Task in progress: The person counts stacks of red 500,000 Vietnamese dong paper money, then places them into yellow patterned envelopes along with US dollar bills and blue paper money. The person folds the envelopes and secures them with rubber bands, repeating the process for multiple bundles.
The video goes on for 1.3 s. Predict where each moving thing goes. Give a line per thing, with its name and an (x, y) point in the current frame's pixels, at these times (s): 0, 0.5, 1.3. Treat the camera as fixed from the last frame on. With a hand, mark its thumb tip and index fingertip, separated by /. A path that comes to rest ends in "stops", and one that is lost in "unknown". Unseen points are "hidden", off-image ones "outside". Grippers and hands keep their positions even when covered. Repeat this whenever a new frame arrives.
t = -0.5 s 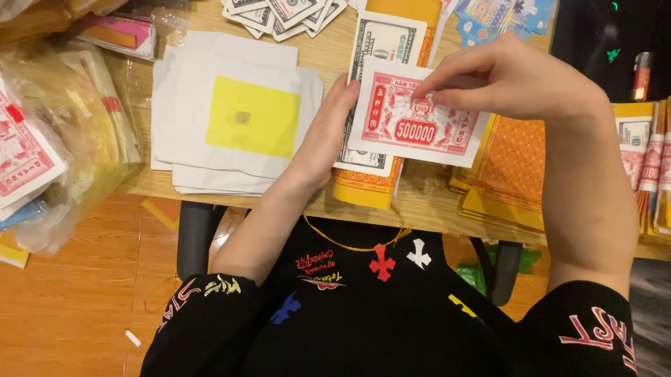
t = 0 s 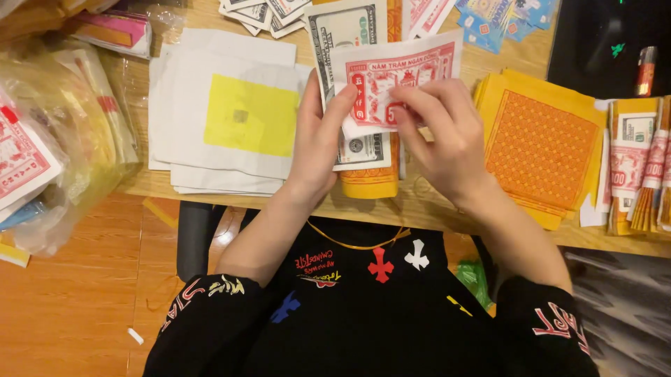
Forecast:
red 500,000 paper note: (398, 86) (383, 87) (402, 138)
folded yellow paper bundle with dollar bill: (359, 105) (357, 95) (412, 99)
left hand: (352, 88)/(348, 60) (349, 91)/(338, 56) (385, 121)/(383, 96)
right hand: (400, 106)/(405, 89) (412, 158)/(405, 112) (409, 122)/(429, 99)

